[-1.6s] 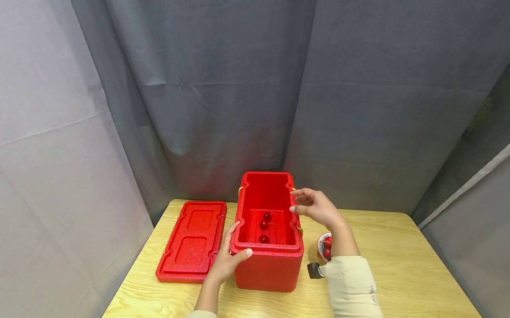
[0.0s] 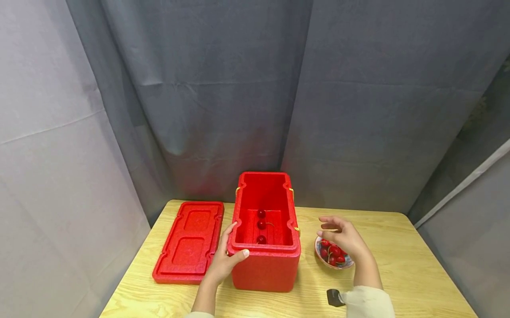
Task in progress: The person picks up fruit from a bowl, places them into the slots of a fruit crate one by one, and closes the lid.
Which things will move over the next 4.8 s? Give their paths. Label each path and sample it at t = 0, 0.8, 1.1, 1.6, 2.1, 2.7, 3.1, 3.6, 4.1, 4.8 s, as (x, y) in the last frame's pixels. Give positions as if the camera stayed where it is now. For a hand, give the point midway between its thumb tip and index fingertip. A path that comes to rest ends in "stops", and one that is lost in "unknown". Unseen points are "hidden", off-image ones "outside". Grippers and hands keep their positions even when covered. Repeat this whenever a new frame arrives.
red cherry with stem: hidden hidden hidden (333, 249) (333, 249) (333, 249) (333, 250) (335, 250) (337, 251) (326, 236)
right hand: (324, 223) (339, 236) (342, 239) (346, 244) (344, 246) (342, 248) (339, 248) (341, 248) (344, 249) (333, 235)

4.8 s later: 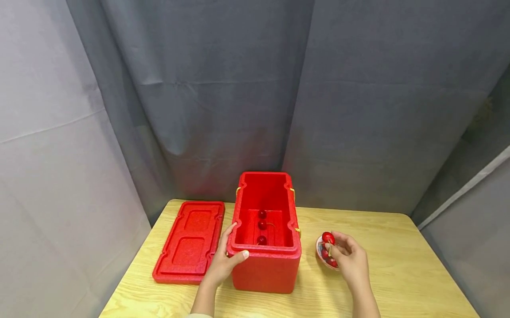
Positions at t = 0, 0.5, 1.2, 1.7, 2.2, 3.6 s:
red cherry with stem: (328, 238) (320, 226) (306, 209) (298, 202) (290, 197) (267, 189)
right hand: (335, 237) (326, 224) (314, 206) (306, 200) (298, 194) (275, 185)

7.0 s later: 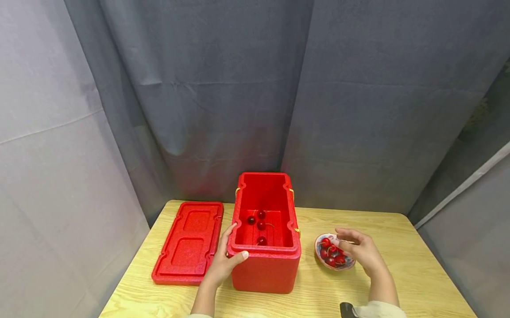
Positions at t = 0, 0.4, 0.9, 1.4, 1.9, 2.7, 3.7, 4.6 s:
red cherry with stem: (325, 243) (325, 243) (325, 243) (325, 243) (325, 243) (324, 243) (325, 242) (314, 228)
right hand: (341, 233) (341, 238) (338, 241) (336, 239) (333, 239) (330, 241) (332, 239) (320, 224)

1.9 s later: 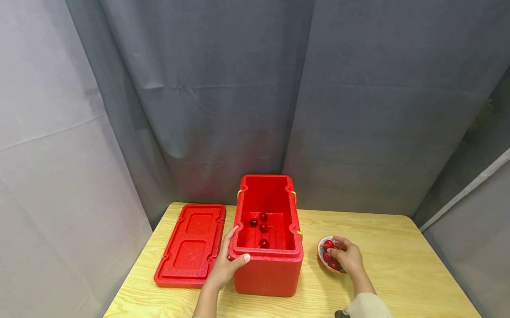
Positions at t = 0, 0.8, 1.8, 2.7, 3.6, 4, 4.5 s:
red cherry with stem: (328, 245) (326, 246) (328, 244) (317, 230) (293, 202) (286, 194) (275, 186)
right hand: (336, 241) (333, 244) (335, 242) (322, 227) (300, 200) (293, 192) (281, 185)

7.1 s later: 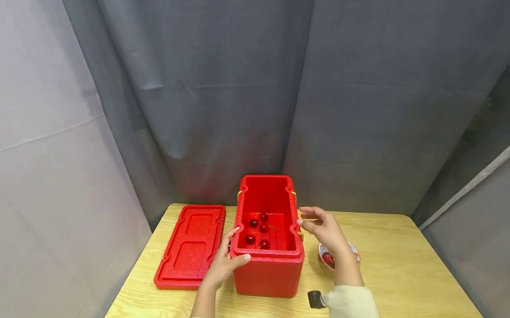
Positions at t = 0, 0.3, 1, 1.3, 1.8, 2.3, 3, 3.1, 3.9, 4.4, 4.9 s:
red cherry with stem: (326, 257) (326, 257) (326, 257) (326, 257) (326, 257) (326, 257) (326, 257) (326, 257) (326, 254) (331, 249) (339, 244)
right hand: (305, 214) (315, 220) (338, 233) (343, 238) (342, 244) (338, 249) (334, 254) (334, 254) (332, 251) (336, 246) (344, 241)

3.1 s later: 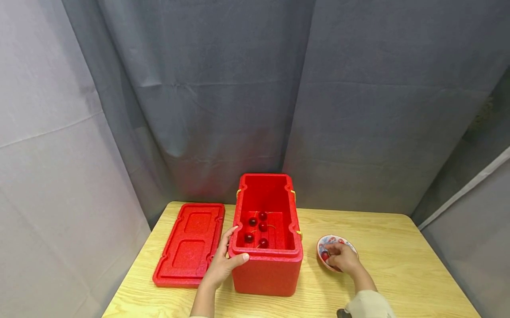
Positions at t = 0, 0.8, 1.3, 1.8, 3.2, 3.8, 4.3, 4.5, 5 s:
red cherry with stem: (325, 256) (325, 254) (330, 248) (338, 243) (324, 215) (309, 198) (294, 195) (289, 194) (280, 193)
right hand: (332, 253) (330, 250) (335, 245) (343, 240) (329, 211) (315, 197) (300, 194) (295, 193) (284, 190)

